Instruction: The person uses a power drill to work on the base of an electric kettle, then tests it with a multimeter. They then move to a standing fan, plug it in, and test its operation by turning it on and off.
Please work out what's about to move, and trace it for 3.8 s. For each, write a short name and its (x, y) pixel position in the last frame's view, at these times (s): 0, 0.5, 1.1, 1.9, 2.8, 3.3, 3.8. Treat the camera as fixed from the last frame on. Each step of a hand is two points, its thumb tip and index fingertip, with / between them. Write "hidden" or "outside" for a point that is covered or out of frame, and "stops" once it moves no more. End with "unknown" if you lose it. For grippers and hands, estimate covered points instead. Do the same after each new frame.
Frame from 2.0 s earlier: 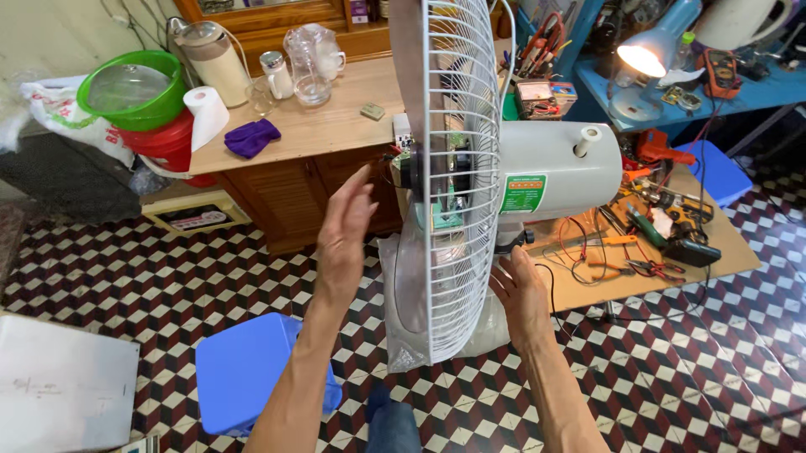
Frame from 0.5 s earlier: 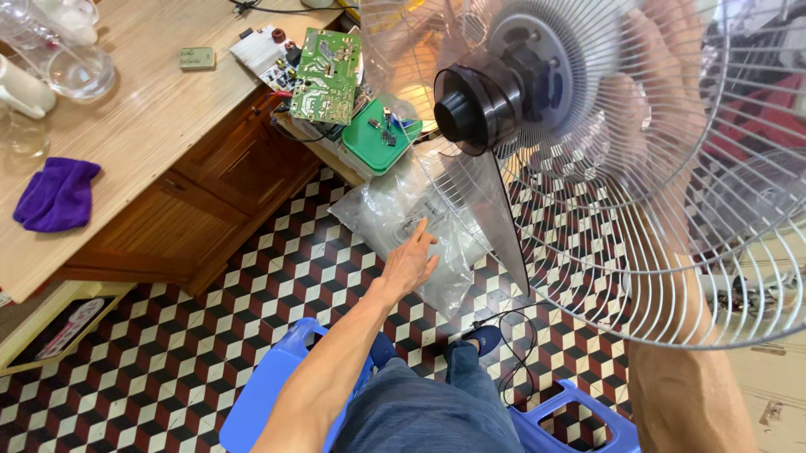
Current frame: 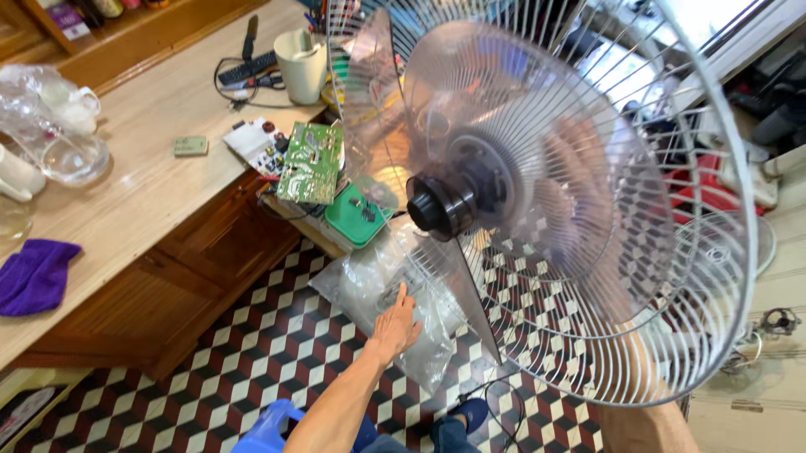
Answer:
grey standing fan: (504, 195) (489, 193) stops
left hand: (420, 326)/(411, 303) (418, 324)/(409, 305) (408, 294)/(404, 288) (442, 241)/(421, 198) stops
right hand: (553, 212)/(546, 189) (550, 169)/(554, 134) (543, 172)/(547, 134) (532, 202)/(539, 154) (477, 195)/(466, 155) (482, 202)/(475, 165) (532, 207)/(537, 156)

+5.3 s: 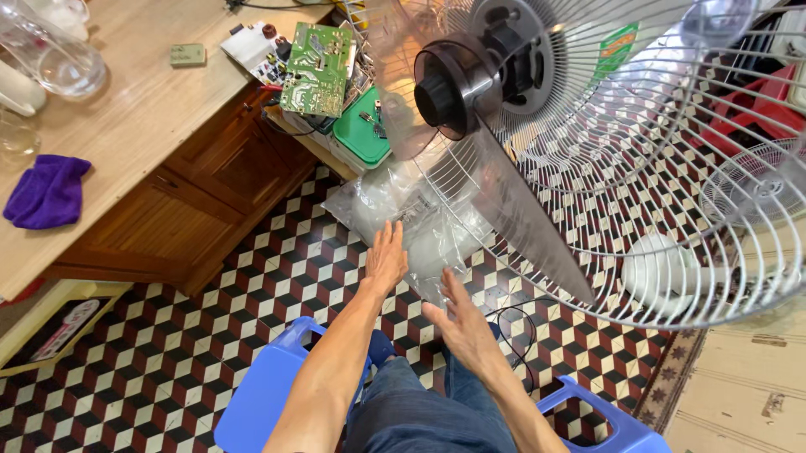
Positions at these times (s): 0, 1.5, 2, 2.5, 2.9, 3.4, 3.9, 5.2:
black fan power cord with plug: hidden (541, 139) (541, 139) (541, 139) (541, 139) (541, 139) (538, 143) (538, 97)
left hand: (404, 255)/(395, 223) (491, 225)/(455, 210) (470, 213)/(441, 212) (476, 192)/(450, 196) (469, 201)/(454, 207) (476, 197)/(460, 206) (487, 189)/(479, 200) (549, 69)/(542, 69)
right hand: (427, 307)/(449, 268) (614, 184)/(596, 179) (507, 176)/(496, 178) (473, 183)/(472, 189) (484, 175)/(486, 181) (502, 158)/(501, 164) (506, 142)/(498, 141) (602, 11)/(584, 21)

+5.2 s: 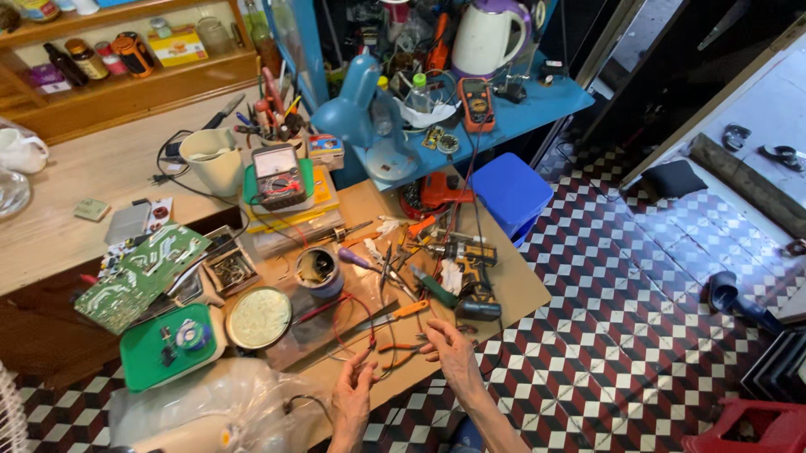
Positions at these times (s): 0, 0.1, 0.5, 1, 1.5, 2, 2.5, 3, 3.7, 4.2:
black fan power cord with plug: (435, 346) (460, 342) (493, 271) (480, 198) (467, 124) (463, 103) (442, 87) (420, 114) (421, 107) (444, 65)
left hand: (365, 364)/(371, 354) (401, 351)/(406, 346) (458, 277)/(454, 271) (445, 215)/(442, 212) (440, 151)/(426, 142) (481, 155)/(464, 151) (474, 136)/(463, 135) (452, 129)/(441, 130) (448, 137)/(436, 142) (466, 124)/(449, 127)
right hand: (433, 329)/(427, 324) (462, 318)/(455, 314) (518, 237)/(500, 248) (514, 153)/(499, 165) (476, 53)/(465, 62) (472, 42)/(462, 46) (409, 40)/(397, 44) (388, 87)/(377, 86) (383, 85)/(387, 81) (406, 44)/(398, 43)

